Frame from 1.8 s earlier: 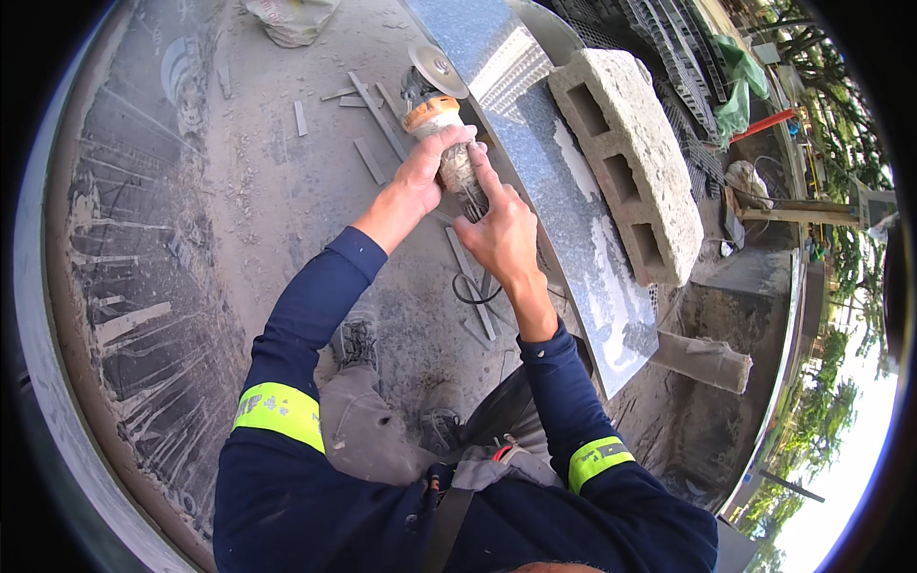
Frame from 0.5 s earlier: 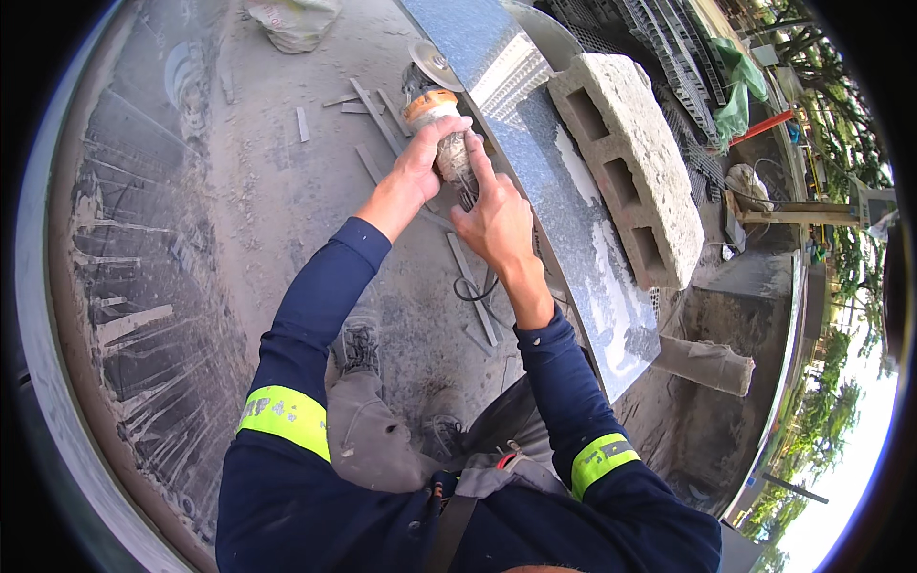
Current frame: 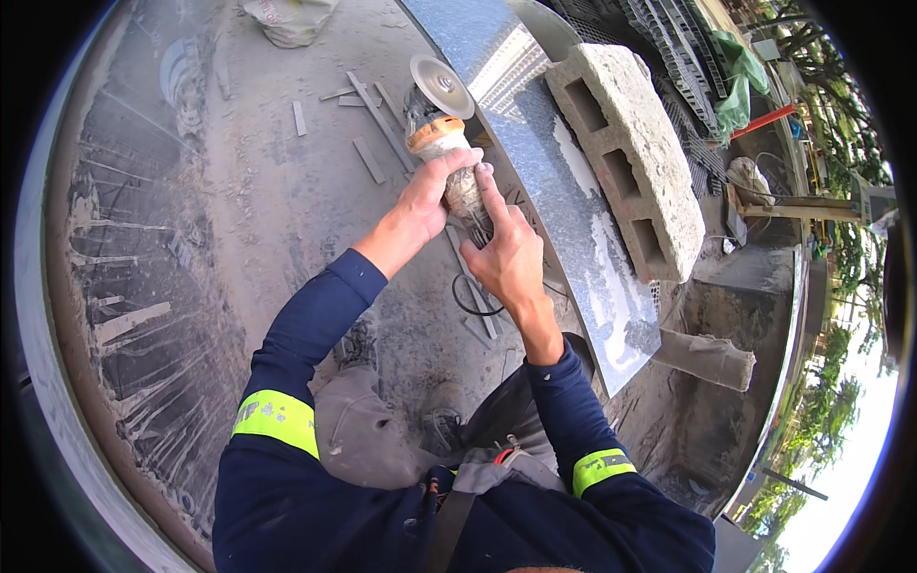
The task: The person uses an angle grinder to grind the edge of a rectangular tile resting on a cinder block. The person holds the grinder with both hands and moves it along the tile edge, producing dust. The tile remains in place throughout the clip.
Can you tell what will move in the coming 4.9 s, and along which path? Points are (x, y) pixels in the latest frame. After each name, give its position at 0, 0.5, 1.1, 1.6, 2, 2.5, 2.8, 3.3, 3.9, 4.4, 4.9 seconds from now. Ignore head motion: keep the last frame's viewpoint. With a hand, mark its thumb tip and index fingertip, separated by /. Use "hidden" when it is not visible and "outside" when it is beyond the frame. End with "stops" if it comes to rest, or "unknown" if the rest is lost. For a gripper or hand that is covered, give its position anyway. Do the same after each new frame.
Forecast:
angle grinder with orange collar: (446, 152) (437, 115) (445, 147) (438, 119) (446, 150) (440, 118) (444, 137) (447, 138) (451, 150) (443, 131) (450, 153)
left hand: (470, 150)/(473, 149) (460, 112)/(464, 114) (470, 148)/(473, 148) (458, 116)/(461, 117) (472, 153)/(471, 151) (466, 117)/(464, 118) (471, 137)/(472, 138) (471, 137)/(474, 138) (476, 151)/(481, 152) (469, 131)/(473, 133) (473, 153)/(476, 152)
right hand: (474, 241)/(482, 170) (465, 204)/(475, 133) (475, 237)/(484, 166) (460, 204)/(475, 131) (472, 242)/(487, 170) (466, 207)/(479, 136) (469, 226)/(485, 153) (477, 226)/(490, 152) (481, 239)/(497, 167) (474, 220)/(488, 147) (476, 242)/(485, 174)

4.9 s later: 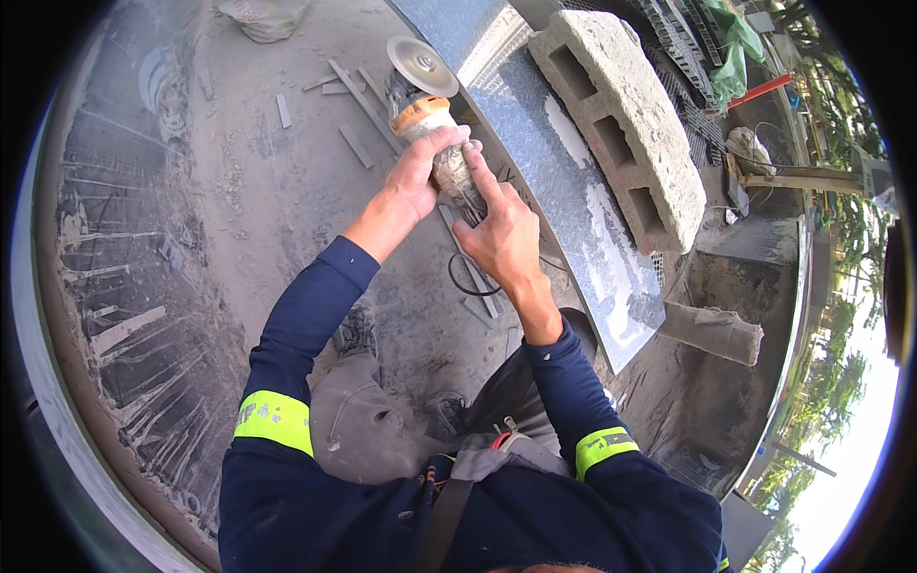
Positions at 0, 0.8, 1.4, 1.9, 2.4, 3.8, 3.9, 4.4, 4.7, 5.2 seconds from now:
angle grinder with orange collar: (433, 132) (424, 105) (431, 128) (425, 105) (432, 134) (439, 134) (434, 125) (433, 118) (439, 137) (429, 108)
left hand: (457, 130)/(460, 128) (449, 101)/(453, 103) (458, 129)/(460, 128) (452, 101)/(453, 104) (459, 133)/(460, 132) (469, 136)/(469, 136) (464, 123)/(463, 124) (462, 117)/(461, 117) (468, 136)/(470, 136) (457, 104)/(456, 104)
right hand: (466, 221)/(470, 150) (458, 195)/(463, 123) (470, 222)/(472, 146) (461, 194)/(462, 120) (469, 223)/(471, 151) (477, 223)/(483, 150) (475, 213)/(479, 139) (467, 206)/(474, 133) (476, 226)/(483, 153) (463, 197)/(470, 124)

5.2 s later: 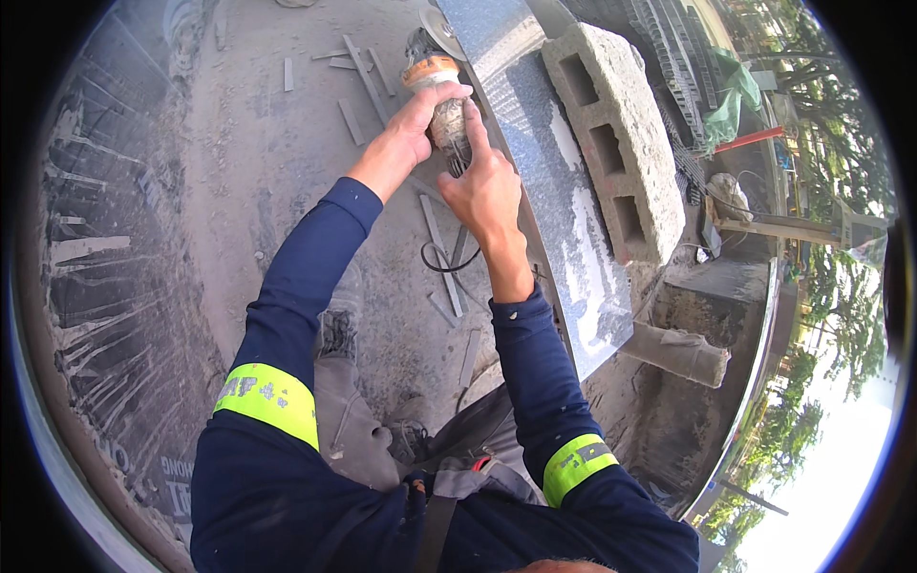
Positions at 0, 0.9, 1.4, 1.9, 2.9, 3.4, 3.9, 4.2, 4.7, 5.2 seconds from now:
angle grinder with orange collar: (438, 89) (443, 92) (442, 117) (444, 100) (445, 113) (446, 108) (445, 125) (447, 117) stops
left hand: (466, 90)/(464, 92) (465, 87)/(465, 93) (467, 117)/(469, 118) (467, 99)/(467, 104) (473, 115)/(472, 116) (472, 109)/(473, 112) (472, 127)/(473, 128) (473, 119)/(473, 122) stops
right hand: (454, 180)/(475, 110) (458, 181)/(470, 112) (461, 207)/(475, 139) (459, 190)/(473, 121) (460, 206)/(478, 137) (464, 200)/(483, 129) (463, 218)/(485, 147) (465, 211)/(488, 138) (463, 212)/(484, 141) (465, 205)/(482, 132)

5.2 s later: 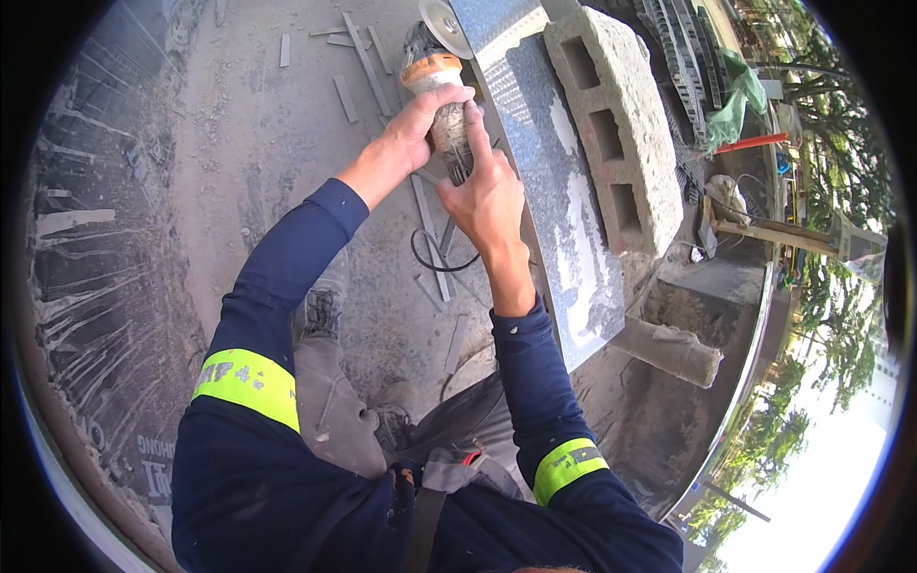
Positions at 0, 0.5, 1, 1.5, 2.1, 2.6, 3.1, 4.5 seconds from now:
angle grinder with orange collar: (438, 89) (437, 95) (439, 87) (440, 100) (435, 112) (436, 78) (442, 98) (442, 84)
left hand: (467, 91)/(467, 93) (464, 99)/(467, 102) (464, 90)/(466, 92) (468, 104)/(469, 105) (465, 117)/(469, 118) (456, 81)/(456, 83) (470, 106)/(468, 105) (465, 88)/(464, 91)
right hand: (454, 183)/(475, 109) (450, 191)/(477, 117) (451, 182)/(480, 109) (455, 195)/(484, 123) (456, 208)/(483, 134) (450, 172)/(472, 98) (457, 193)/(475, 124) (449, 180)/(478, 109)

